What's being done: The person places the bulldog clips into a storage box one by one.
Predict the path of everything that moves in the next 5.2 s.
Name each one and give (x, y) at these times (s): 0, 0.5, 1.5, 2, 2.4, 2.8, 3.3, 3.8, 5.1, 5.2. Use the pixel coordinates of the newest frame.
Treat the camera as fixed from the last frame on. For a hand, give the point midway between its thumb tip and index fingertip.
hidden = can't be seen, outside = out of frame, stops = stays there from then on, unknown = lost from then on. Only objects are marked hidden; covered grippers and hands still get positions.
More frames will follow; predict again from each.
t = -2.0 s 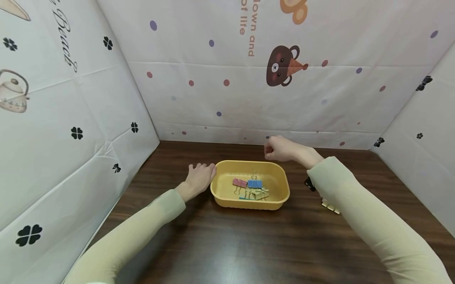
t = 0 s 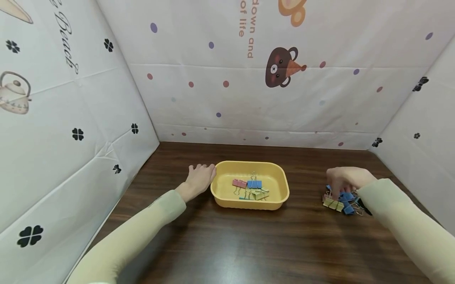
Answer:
yellow bulldog clip: (333, 204) (329, 204) (310, 186) (303, 176) (300, 173) (294, 171) (285, 169) (272, 171) (258, 179) (256, 180)
right hand: (340, 196) (340, 200) (327, 180) (312, 170) (310, 166) (303, 164) (294, 161) (280, 162) (263, 171) (262, 171)

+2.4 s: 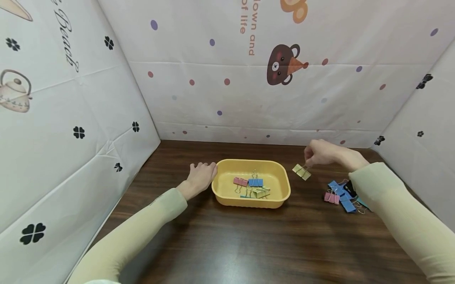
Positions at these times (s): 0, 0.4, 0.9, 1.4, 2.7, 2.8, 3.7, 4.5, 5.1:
yellow bulldog clip: (301, 172) (295, 170) (286, 168) (273, 170) (259, 177) (257, 179) (252, 188) stops
right hand: (312, 165) (305, 162) (295, 160) (281, 161) (264, 170) (263, 170) (302, 160) (327, 175) (338, 187)

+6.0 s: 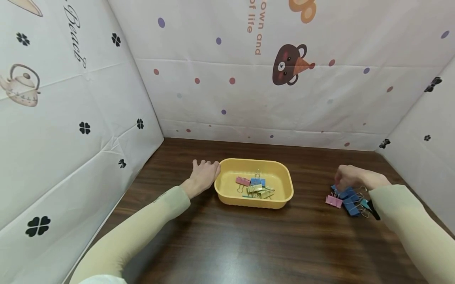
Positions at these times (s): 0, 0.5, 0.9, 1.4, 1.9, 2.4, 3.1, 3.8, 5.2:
pink bulldog clip: (333, 201) (331, 196) (330, 191) (325, 187) (321, 184) (318, 181) (314, 179) (307, 175) (291, 170)
right hand: (343, 191) (342, 189) (340, 185) (334, 182) (329, 178) (325, 175) (322, 174) (315, 170) (298, 163)

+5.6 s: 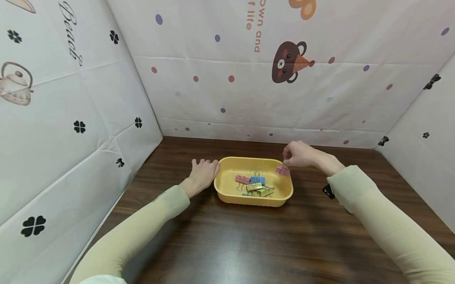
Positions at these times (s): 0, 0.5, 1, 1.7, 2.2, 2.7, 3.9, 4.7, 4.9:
pink bulldog clip: (283, 171) (275, 173) (269, 178) stops
right hand: (289, 164) (281, 167) (275, 168) (296, 160) (329, 159) (353, 172) unknown

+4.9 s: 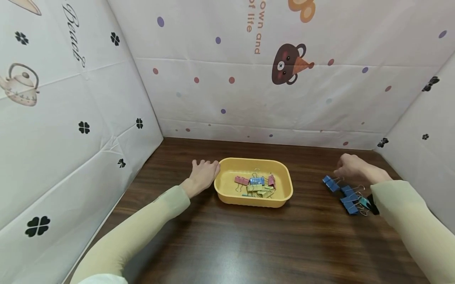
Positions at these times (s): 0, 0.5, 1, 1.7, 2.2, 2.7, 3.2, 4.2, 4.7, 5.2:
blue bulldog clip: (331, 184) (324, 180) (317, 177) (309, 174) (302, 171) (295, 168) (285, 168) (274, 174) (270, 177) (262, 182)
right hand: (342, 178) (335, 174) (327, 169) (317, 166) (312, 163) (306, 159) (296, 159) (281, 166) (275, 168) (279, 164)

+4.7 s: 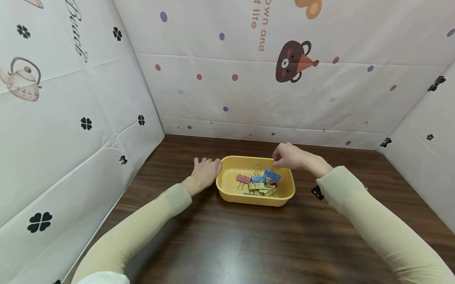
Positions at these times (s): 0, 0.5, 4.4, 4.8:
right hand: (278, 167) (282, 162) (351, 172) (341, 169)

